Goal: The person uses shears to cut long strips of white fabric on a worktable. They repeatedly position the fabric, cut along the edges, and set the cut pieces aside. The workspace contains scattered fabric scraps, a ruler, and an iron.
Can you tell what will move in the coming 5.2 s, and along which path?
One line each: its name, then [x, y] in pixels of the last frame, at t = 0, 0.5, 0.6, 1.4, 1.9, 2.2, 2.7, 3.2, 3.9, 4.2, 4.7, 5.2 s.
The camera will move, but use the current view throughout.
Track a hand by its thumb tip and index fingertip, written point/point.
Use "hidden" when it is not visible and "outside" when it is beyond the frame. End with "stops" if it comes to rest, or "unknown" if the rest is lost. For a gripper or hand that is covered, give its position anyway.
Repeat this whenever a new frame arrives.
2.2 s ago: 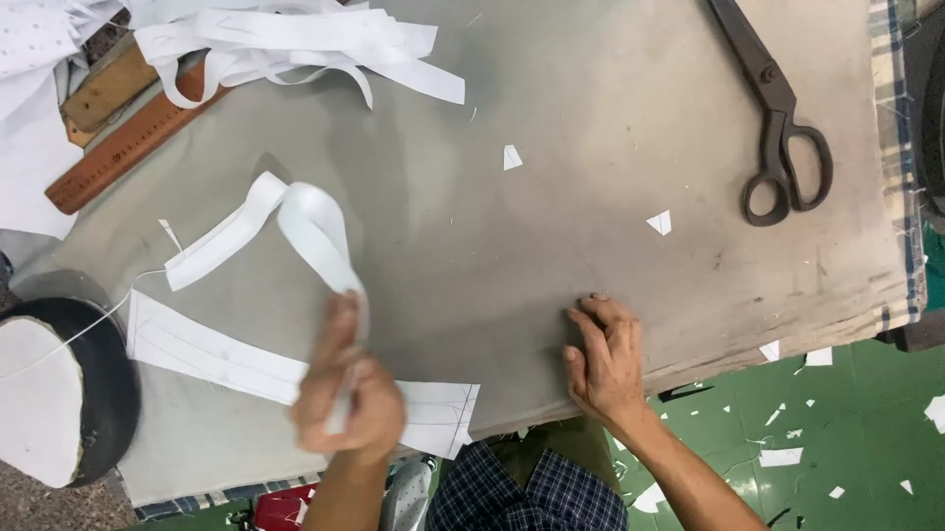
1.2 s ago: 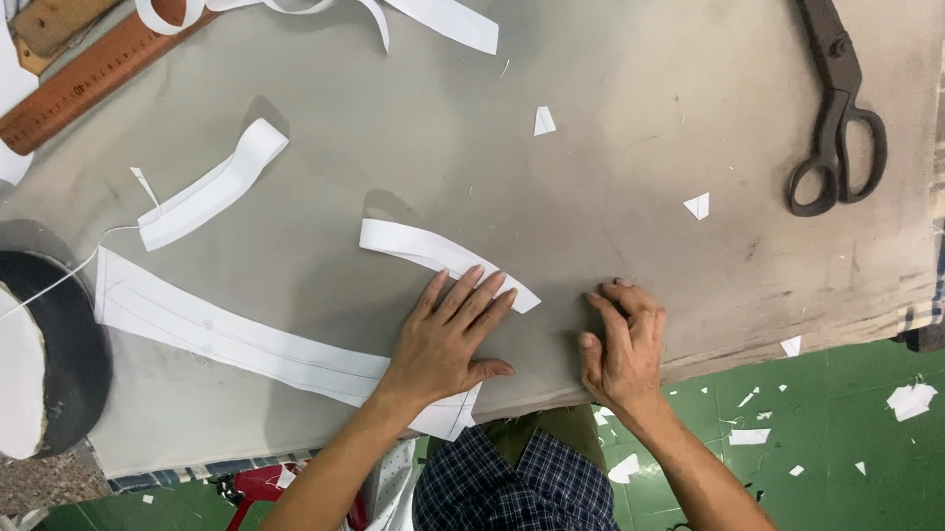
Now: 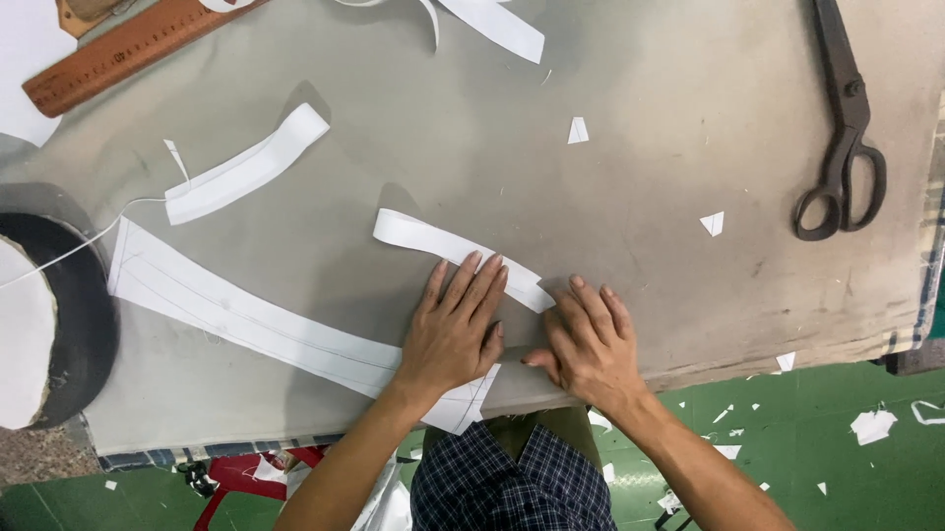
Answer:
large dark metal shears: [852, 103] [852, 103] [852, 103] [852, 103] [852, 103] [852, 103] [852, 103] [852, 103] [852, 103] [844, 107] [844, 196] [676, 407]
left hand: [501, 325]/[508, 275] [497, 324]/[506, 273] [500, 325]/[509, 275] [511, 329]/[509, 274] [519, 338]/[514, 283] [533, 364]/[529, 303] [550, 373]/[539, 306] [552, 369]/[532, 300] stops
right hand: [521, 359]/[546, 323] [547, 380]/[571, 355] [528, 360]/[530, 305] [534, 301]/[541, 296] [616, 416]/[596, 403] [606, 339]/[587, 324] [559, 351]/[545, 304] [559, 352]/[546, 306] [565, 348]/[551, 306] [813, 227]/[849, 183] [812, 269]/[860, 221] [707, 472]/[694, 441]

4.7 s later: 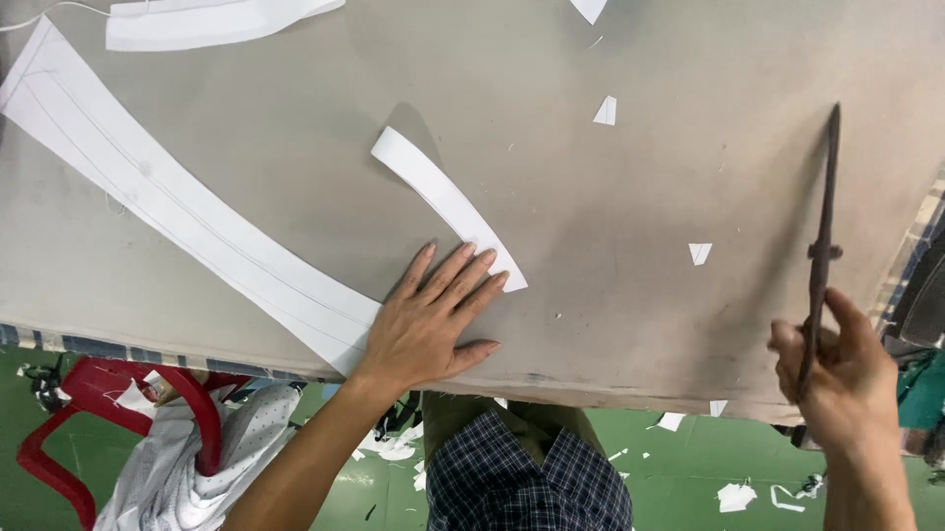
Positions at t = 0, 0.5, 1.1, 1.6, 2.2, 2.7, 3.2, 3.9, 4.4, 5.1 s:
large dark metal shears: [821, 265] [603, 427] [569, 398] [572, 389] [574, 387] [575, 390] [576, 388] [582, 387] stops
right hand: [778, 323]/[828, 293] [621, 497]/[611, 465] [585, 454]/[568, 439] [585, 448]/[573, 433] [591, 449]/[580, 435] [591, 450]/[579, 434] [591, 451]/[582, 429] [601, 448]/[589, 432] [593, 445]/[590, 422] [596, 444]/[593, 429]

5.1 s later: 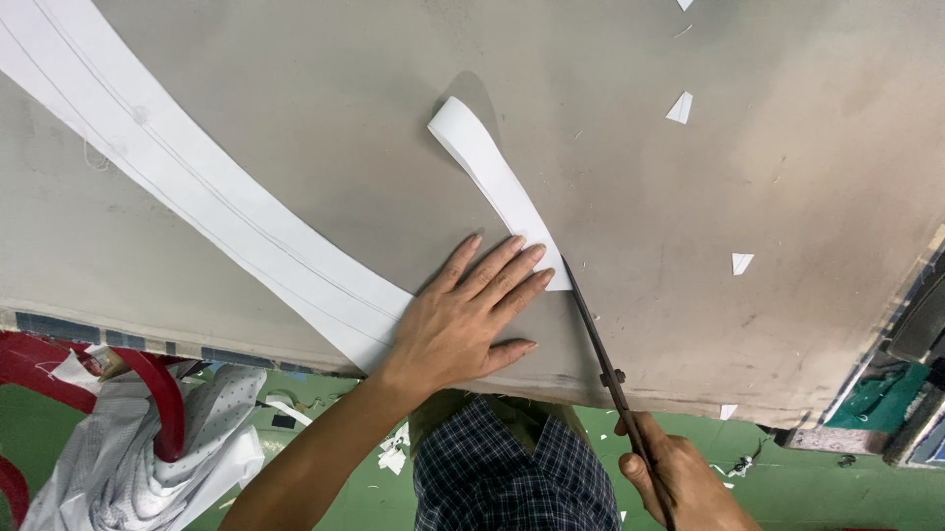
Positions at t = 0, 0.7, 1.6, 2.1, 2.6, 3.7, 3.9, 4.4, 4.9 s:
large dark metal shears: [614, 386] [613, 377] [614, 373] [604, 422] [615, 422] [732, 361] [782, 352] outside [864, 170]
narrow white fabric strip: [505, 192] [507, 193] [506, 194] [509, 193] [513, 194] [484, 33] outside outside outside
left hand: [540, 346]/[552, 268] [540, 346]/[548, 262] [545, 345]/[549, 262] [545, 343]/[562, 274] [548, 343]/[560, 269] outside outside [809, 420]/[799, 378] outside
right hand: [623, 448]/[610, 430] [626, 440]/[606, 421] [631, 440]/[602, 419] [616, 487]/[583, 463] [625, 483]/[584, 455] [725, 407]/[687, 384] [779, 416]/[727, 395] [941, 390]/[889, 355] [817, 243]/[857, 209]

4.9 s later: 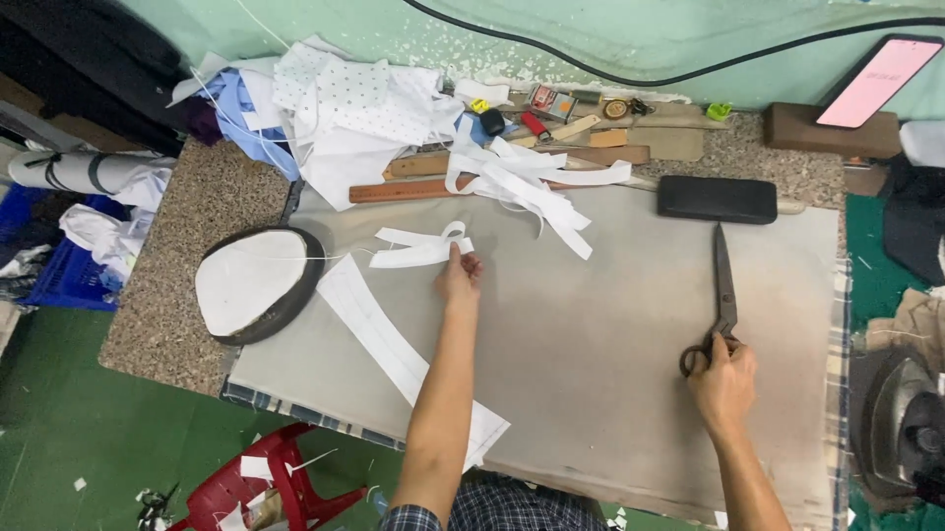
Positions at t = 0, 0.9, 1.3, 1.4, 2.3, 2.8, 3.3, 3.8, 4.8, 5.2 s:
narrow white fabric strip: [428, 239] [511, 383] [502, 350] [506, 347] stops
narrow white fabric strip: [413, 258] [413, 258] [413, 258] [413, 258] [570, 420] [530, 356] [519, 341] stops
left hand: [454, 244]/[464, 253] [451, 329]/[460, 326] [417, 311]/[400, 311] [413, 296]/[383, 289] [527, 438]/[525, 435] [447, 334]/[443, 333] [598, 418]/[584, 376] [616, 418]/[605, 368] stops
right hand: [701, 360]/[719, 339] [583, 459]/[586, 463] [616, 372]/[625, 361] [620, 359]/[633, 345] [636, 406]/[627, 405] [616, 372]/[612, 380] [642, 400]/[653, 384] [633, 405]/[642, 385] [635, 406]/[643, 388] [621, 409]/[628, 383]

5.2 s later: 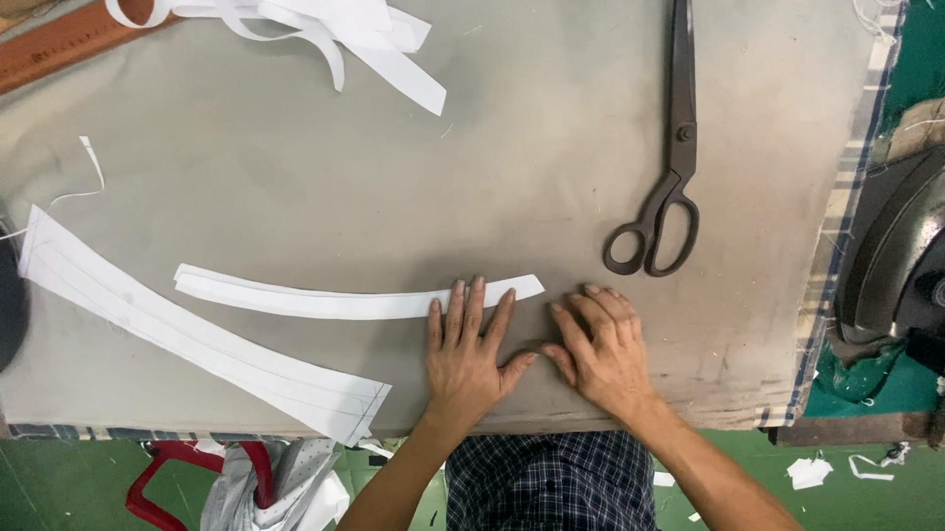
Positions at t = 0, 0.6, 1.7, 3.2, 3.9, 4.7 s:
large dark metal shears: [682, 150] [682, 150] [682, 150] [692, 154] [689, 166] [596, 365]
narrow white fabric strip: [357, 310] [365, 313] hidden [194, 153] stops
narrow white fabric strip: [360, 302] [374, 306] [379, 304] [197, 145] stops
wide white collar piece with pencil lines: [199, 338] [199, 338] [199, 338] [236, 346] [307, 370] [372, 384]
left hand: [537, 356]/[514, 294] [349, 345]/[289, 299] [312, 333]/[256, 287] [272, 380]/[202, 350] [383, 408]/[314, 377] [391, 404]/[315, 381]
right hand: [543, 347]/[549, 307] [520, 353]/[520, 299] [520, 341]/[520, 296] [642, 257]/[678, 222] [704, 237]/[720, 202] [633, 430]/[625, 395]

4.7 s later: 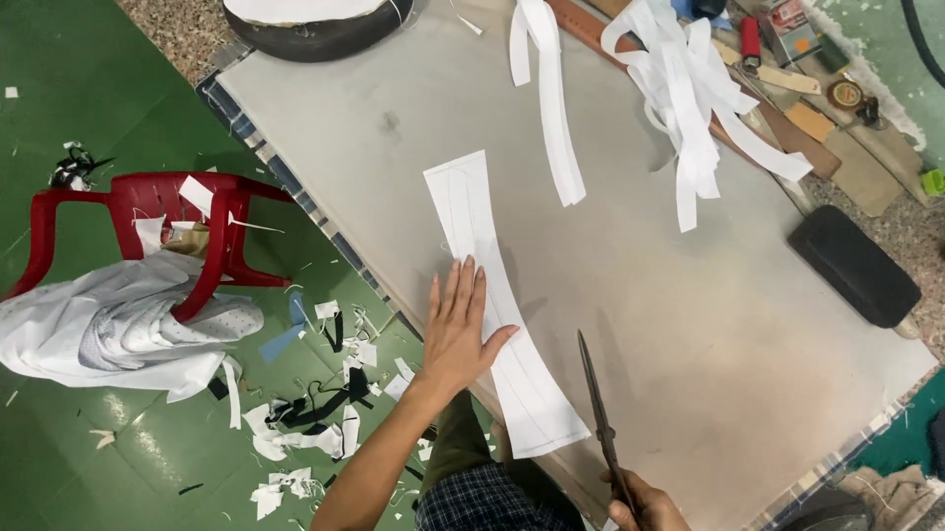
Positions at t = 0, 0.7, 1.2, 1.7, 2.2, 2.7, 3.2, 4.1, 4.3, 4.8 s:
large dark metal shears: [607, 440] [502, 302] [490, 285] [501, 303] [497, 298] [491, 288] [492, 290] [621, 345] [633, 374] [673, 501]
wide white collar piece with pencil lines: [493, 310] [482, 276] [483, 271] [484, 271] [483, 271] [482, 270] [480, 266] [473, 208] [477, 219] [492, 243]
left hand: [519, 330]/[485, 272] [494, 289]/[483, 242] [494, 292]/[482, 243] [492, 294]/[483, 242] [489, 292]/[483, 245] [488, 290]/[483, 245] [486, 286]/[482, 243] [490, 240]/[477, 190] [549, 372]/[541, 315] [574, 399]/[551, 344]
right hand: [610, 498]/[600, 479] [522, 371]/[514, 383] [502, 353]/[500, 373] [507, 370]/[516, 384] [503, 365]/[507, 382] [498, 357]/[499, 379] [497, 359]/[502, 378] [609, 388]/[586, 395] [625, 408]/[597, 411] outside/[649, 529]

